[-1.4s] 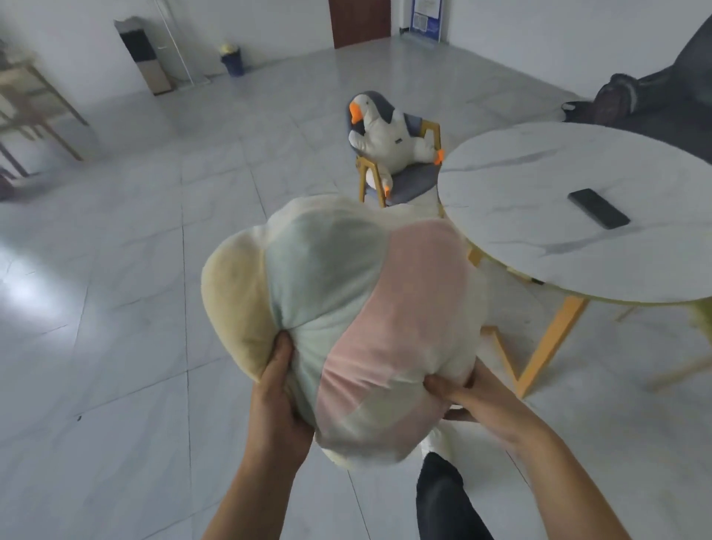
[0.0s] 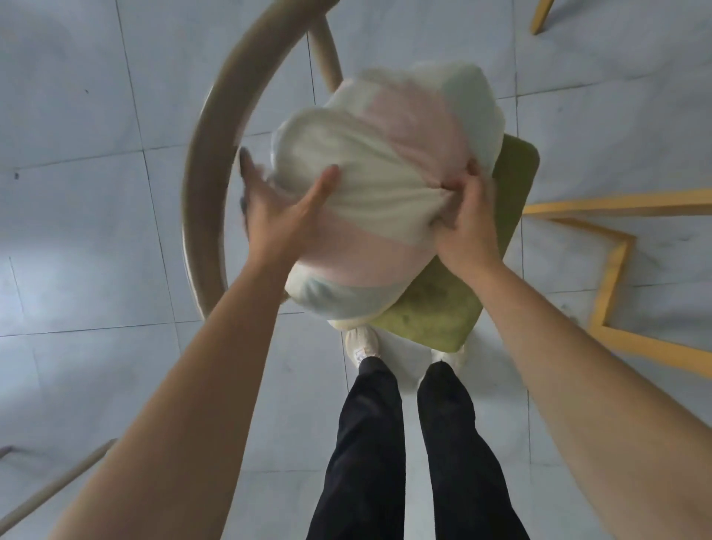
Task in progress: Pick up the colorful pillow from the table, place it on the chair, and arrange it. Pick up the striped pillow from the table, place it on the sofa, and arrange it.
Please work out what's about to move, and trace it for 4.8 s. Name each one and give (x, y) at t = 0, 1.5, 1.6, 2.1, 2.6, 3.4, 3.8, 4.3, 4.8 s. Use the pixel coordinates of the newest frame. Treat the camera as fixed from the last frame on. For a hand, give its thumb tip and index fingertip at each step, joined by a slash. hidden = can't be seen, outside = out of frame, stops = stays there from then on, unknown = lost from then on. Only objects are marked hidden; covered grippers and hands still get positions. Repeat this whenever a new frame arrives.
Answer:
pastel multicolored pillow: (384, 195) (334, 190) (334, 192) (332, 188) (338, 202) (338, 202) (338, 202) hidden hidden
left hand: (337, 166)/(248, 149) (357, 169)/(352, 115) (378, 154)/(376, 100) (357, 185)/(341, 129) (331, 282)/(319, 239) unknown
right hand: (439, 219)/(450, 189) (417, 185)/(458, 157) (364, 223)/(411, 187) (318, 315)/(391, 259) (388, 320)/(409, 267) unknown

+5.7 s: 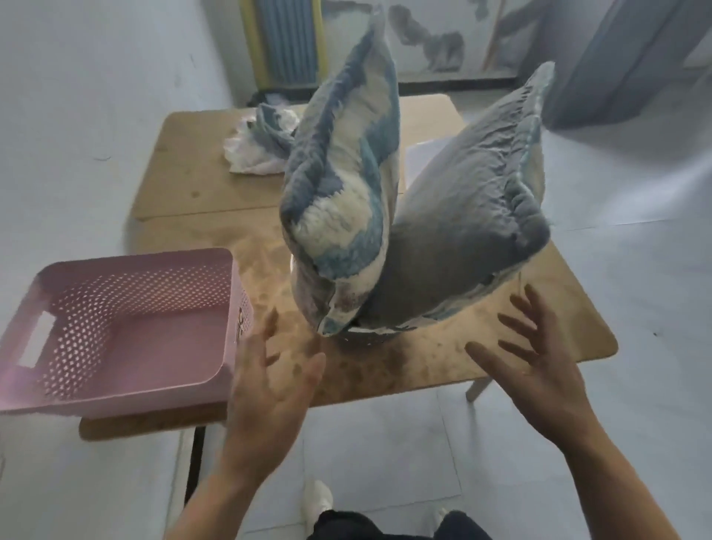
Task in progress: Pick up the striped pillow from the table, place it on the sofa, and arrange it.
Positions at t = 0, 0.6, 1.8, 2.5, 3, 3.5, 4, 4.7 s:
blue zigzag striped pillow with gray back: (462, 223) (452, 204) (474, 231) (396, 217) (384, 210) (449, 112) outside (620, 512)
blue zigzag striped pillow with dark edge: (342, 184) (336, 187) (296, 214) (188, 237) (179, 259) stops
left hand: (326, 357)/(281, 306) (357, 249)/(316, 194) (334, 268)/(292, 267) (228, 327)/(214, 371) (334, 335)/(311, 343) (337, 329)/(312, 352) (496, 292)/(419, 159) (606, 344)/(637, 359)
right hand: (466, 350)/(522, 281) (434, 226)/(459, 195) (448, 268)/(440, 263) (374, 260)/(384, 246) (367, 252)/(381, 228) (453, 135)/(444, 123) (708, 76)/(689, 69) outside

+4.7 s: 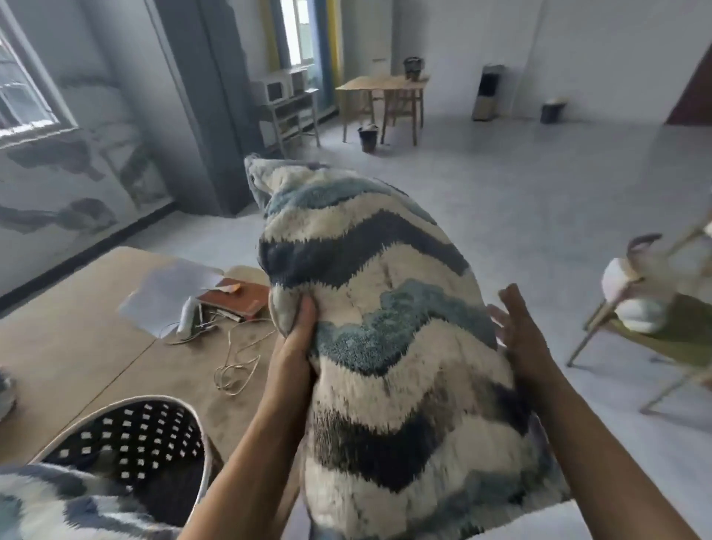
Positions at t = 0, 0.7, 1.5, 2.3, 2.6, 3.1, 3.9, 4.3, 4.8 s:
blue zigzag striped pillow with gray back: (395, 356) hidden hidden hidden hidden hidden hidden outside outside
left hand: (320, 299)/(332, 293) outside unknown

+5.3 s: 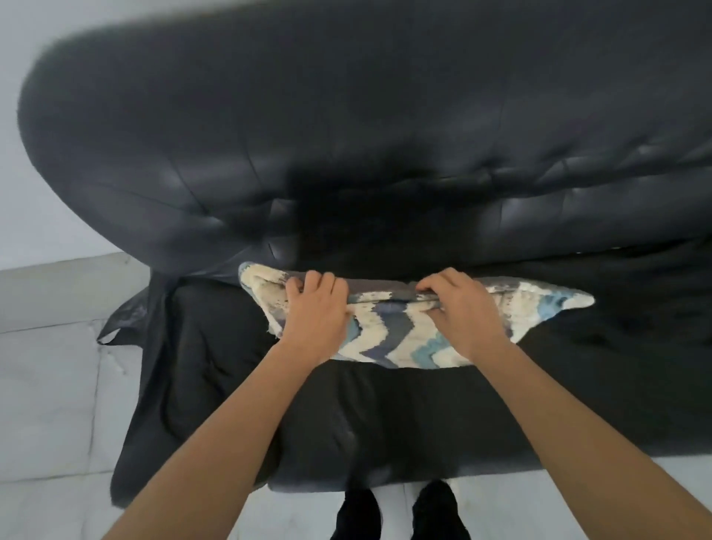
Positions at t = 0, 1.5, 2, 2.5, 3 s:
blue zigzag striped pillow with gray back: (400, 323) (358, 275) (359, 279) (358, 267) (357, 270)
left hand: (347, 308)/(336, 293) (313, 265)/(288, 243) (333, 323)/(313, 303) (348, 317)/(294, 308) (338, 327)/(304, 317)
right hand: (430, 311)/(421, 290) (371, 283)/(385, 240) (363, 331)/(370, 302) (398, 315)/(446, 284) (394, 319)/(428, 299)

